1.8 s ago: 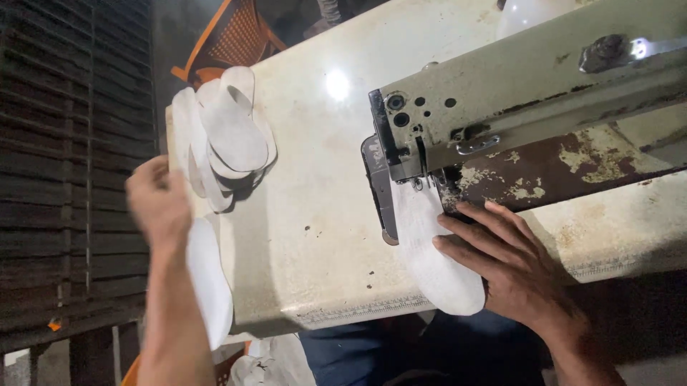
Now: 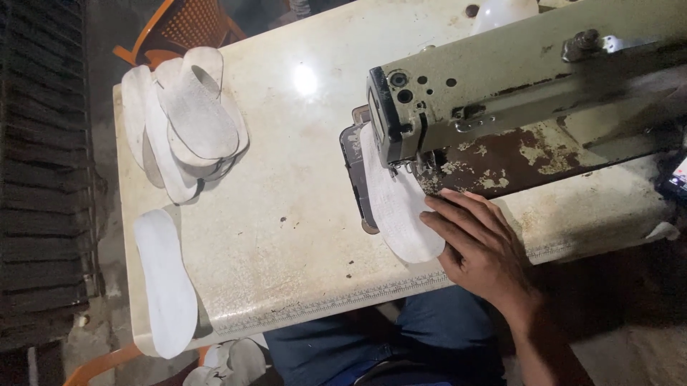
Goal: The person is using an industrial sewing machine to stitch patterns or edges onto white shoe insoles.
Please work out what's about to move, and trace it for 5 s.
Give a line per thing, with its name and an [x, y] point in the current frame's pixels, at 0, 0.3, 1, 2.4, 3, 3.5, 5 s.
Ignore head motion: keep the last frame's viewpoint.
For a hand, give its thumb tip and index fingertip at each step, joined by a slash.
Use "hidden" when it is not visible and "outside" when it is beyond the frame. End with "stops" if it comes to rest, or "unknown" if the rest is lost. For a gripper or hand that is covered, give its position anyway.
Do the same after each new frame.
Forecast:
white shoe insole: [397, 196] [398, 191] [400, 195] [398, 189] [395, 183] [377, 155] [377, 155]
white shoe insole: hidden hidden [300, 318] [417, 315] [422, 306] [426, 294] [421, 253]
right hand: [446, 235]/[417, 217] [446, 231]/[422, 218] [437, 235]/[428, 217] [428, 231]/[420, 201] [431, 221]/[425, 190] [445, 225]/[427, 203] [436, 216]/[409, 191]

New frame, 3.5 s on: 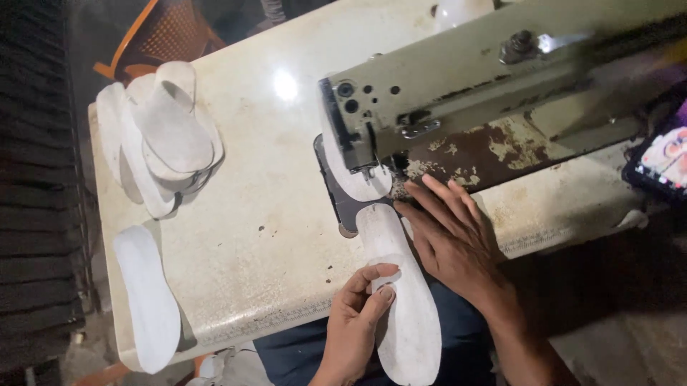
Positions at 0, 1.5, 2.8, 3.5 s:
white shoe insole: [343, 159] [343, 159] [328, 63] [116, 109]
white shoe insole: [401, 294] [392, 253] [377, 231] [370, 214]
left hand: [389, 287]/[397, 272] [409, 307]/[415, 284] [290, 92]/[306, 107] [132, 111]/[99, 96]
right hand: [414, 224]/[395, 204] [407, 215]/[379, 193] [405, 272]/[384, 251] [404, 269]/[383, 249]

